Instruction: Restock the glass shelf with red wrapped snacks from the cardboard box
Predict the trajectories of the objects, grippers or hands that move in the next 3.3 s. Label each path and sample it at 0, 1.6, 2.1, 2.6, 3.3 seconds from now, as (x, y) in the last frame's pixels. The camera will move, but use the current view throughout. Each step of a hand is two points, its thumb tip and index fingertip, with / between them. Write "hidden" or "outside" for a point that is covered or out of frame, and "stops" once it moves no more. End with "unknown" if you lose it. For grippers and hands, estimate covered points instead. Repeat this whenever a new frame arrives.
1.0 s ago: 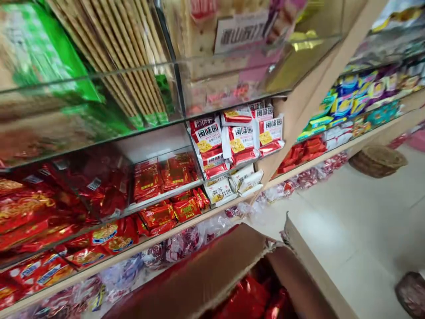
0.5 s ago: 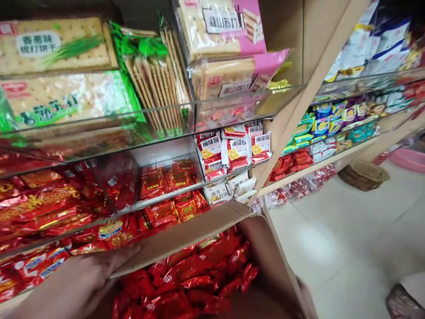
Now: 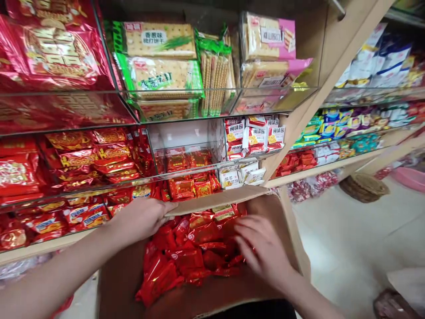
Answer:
open cardboard box: (199, 253) hidden hidden (200, 210) (198, 250)

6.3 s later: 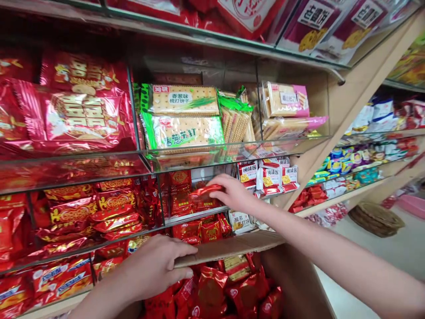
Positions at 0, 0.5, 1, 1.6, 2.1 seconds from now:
open cardboard box: (226, 282) (215, 259) (218, 256) outside (227, 315)
red wrapped snack packet: hidden hidden hidden (211, 295) (245, 306)
left hand: (189, 269)/(200, 252) (187, 275)/(196, 254) (183, 273)/(194, 249) (193, 276)/(201, 254) (211, 308)/(209, 266)
right hand: (212, 193)/(207, 187) (181, 178)/(184, 175) (181, 180)/(184, 175) (216, 310)/(211, 275) (254, 306)/(256, 287)

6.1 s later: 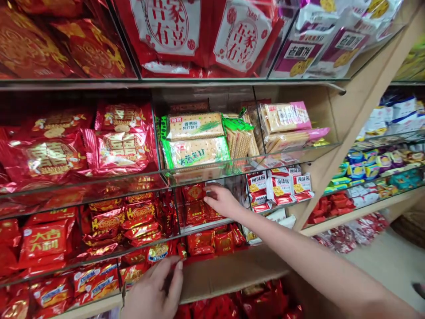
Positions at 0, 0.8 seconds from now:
open cardboard box: (236, 288) outside
left hand: (179, 267)/(180, 262) outside/(234, 300)
right hand: (206, 198)/(203, 191) outside

